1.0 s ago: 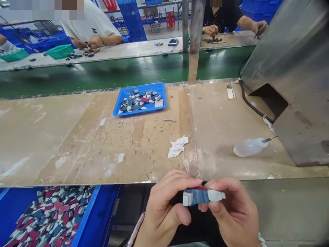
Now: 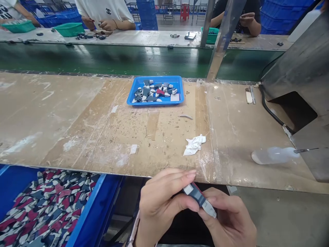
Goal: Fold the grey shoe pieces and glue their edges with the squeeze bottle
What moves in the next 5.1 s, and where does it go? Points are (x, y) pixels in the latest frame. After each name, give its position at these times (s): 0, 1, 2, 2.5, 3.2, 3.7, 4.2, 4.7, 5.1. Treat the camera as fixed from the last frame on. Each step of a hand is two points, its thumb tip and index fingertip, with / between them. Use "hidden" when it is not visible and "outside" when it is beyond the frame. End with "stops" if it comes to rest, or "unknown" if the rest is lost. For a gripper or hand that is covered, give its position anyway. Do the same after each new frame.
grey and maroon shoe piece: (199, 198) (201, 189) (150, 160) (166, 158) (169, 160) (168, 160) (168, 159) (167, 157) (166, 156)
thin metal blade: (186, 117) (186, 117) (186, 117) (182, 117) hidden hidden (171, 156) (172, 154) (173, 152)
left hand: (202, 212)/(199, 179) (215, 213)/(204, 175) (144, 159)/(143, 151) (171, 166)/(163, 149) (176, 169)/(163, 150) (169, 164)/(165, 150) (175, 166)/(164, 149) (173, 164)/(164, 150) (170, 164)/(164, 150)
right hand: (201, 210)/(209, 207) (205, 196)/(199, 182) (180, 164)/(171, 161) (185, 118)/(185, 122) (169, 162)/(170, 165) (166, 162)/(164, 161) (179, 162)/(175, 160) (171, 161)/(168, 158) (171, 164)/(167, 162)

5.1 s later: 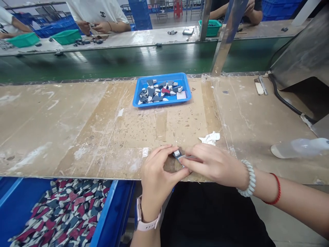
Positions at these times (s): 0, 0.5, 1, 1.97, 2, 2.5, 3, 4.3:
grey and maroon shoe piece: (179, 156) (180, 159) (177, 155) (177, 157) (177, 157) (181, 160) (184, 160) (183, 158)
thin metal blade: (188, 151) (190, 150) hidden hidden hidden (196, 151) hidden (202, 155)
left hand: (185, 164)/(178, 149) (192, 165)/(179, 150) (185, 164)/(178, 150) (185, 164)/(177, 152) (185, 163)/(177, 152) (192, 169)/(178, 152) (191, 164)/(177, 159) (187, 162)/(175, 159)
right hand: (190, 164)/(184, 163) (196, 158)/(192, 160) (182, 164)/(179, 163) (180, 167)/(182, 166) (180, 166)/(183, 167) (209, 153)/(198, 153) (199, 159)/(195, 161) (201, 158)/(197, 157)

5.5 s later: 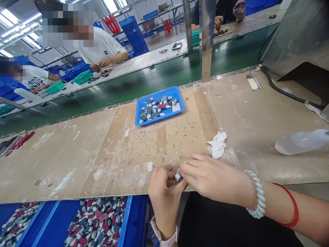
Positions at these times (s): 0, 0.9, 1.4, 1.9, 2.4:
left hand: (180, 172)/(175, 181) (183, 173)/(174, 184) (182, 174)/(173, 184) (191, 178)/(173, 185) (189, 175)/(176, 185)
right hand: (187, 175)/(187, 179) (189, 181)/(195, 187) (183, 178)/(183, 180) (188, 175)/(189, 174) (185, 177)/(183, 179)

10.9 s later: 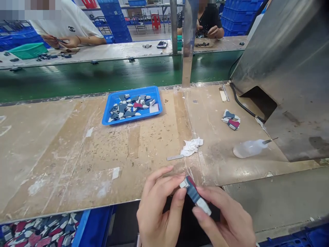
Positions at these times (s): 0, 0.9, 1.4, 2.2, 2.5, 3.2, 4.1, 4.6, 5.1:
grey and maroon shoe piece: (195, 194) (192, 176) (189, 167) (194, 170) (194, 170) (194, 170) (199, 177) (203, 176) (199, 172)
translucent glue squeeze bottle: (250, 148) (250, 148) (243, 154) (241, 144) (254, 158) (237, 175) (253, 170) (256, 171) (253, 168)
left hand: (179, 188)/(184, 181) (188, 171)/(196, 167) (188, 171)/(188, 167) (183, 182)/(194, 176) (186, 180)/(196, 177) (186, 181)/(196, 177) (195, 189)/(204, 191) (202, 182)/(204, 184) (196, 178)/(199, 177)
right hand: (194, 210)/(196, 194) (243, 160)/(274, 142) (233, 160)/(237, 148) (251, 148)/(242, 143) (263, 153)/(250, 154) (246, 188)/(230, 170) (271, 165)/(248, 163) (263, 165)/(247, 164) (250, 164)/(240, 163)

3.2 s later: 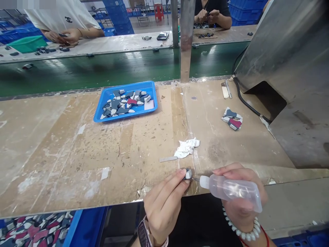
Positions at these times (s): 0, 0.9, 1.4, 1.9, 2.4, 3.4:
grey and maroon shoe piece: (188, 174) (192, 182) (195, 182) (193, 177) (191, 176) (195, 181)
translucent glue squeeze bottle: (232, 190) (252, 182) (256, 184) (253, 180) (249, 182) (261, 186)
left hand: (179, 186)/(189, 183) (187, 195)/(196, 199) (194, 190)/(196, 192) (188, 184)/(191, 183) (185, 183)/(190, 185) (191, 188)/(194, 186)
right hand: (242, 205)/(225, 179) (275, 175)/(247, 171) (265, 176)/(246, 172) (249, 174)/(238, 171) (238, 182)/(231, 175) (245, 180)/(249, 171)

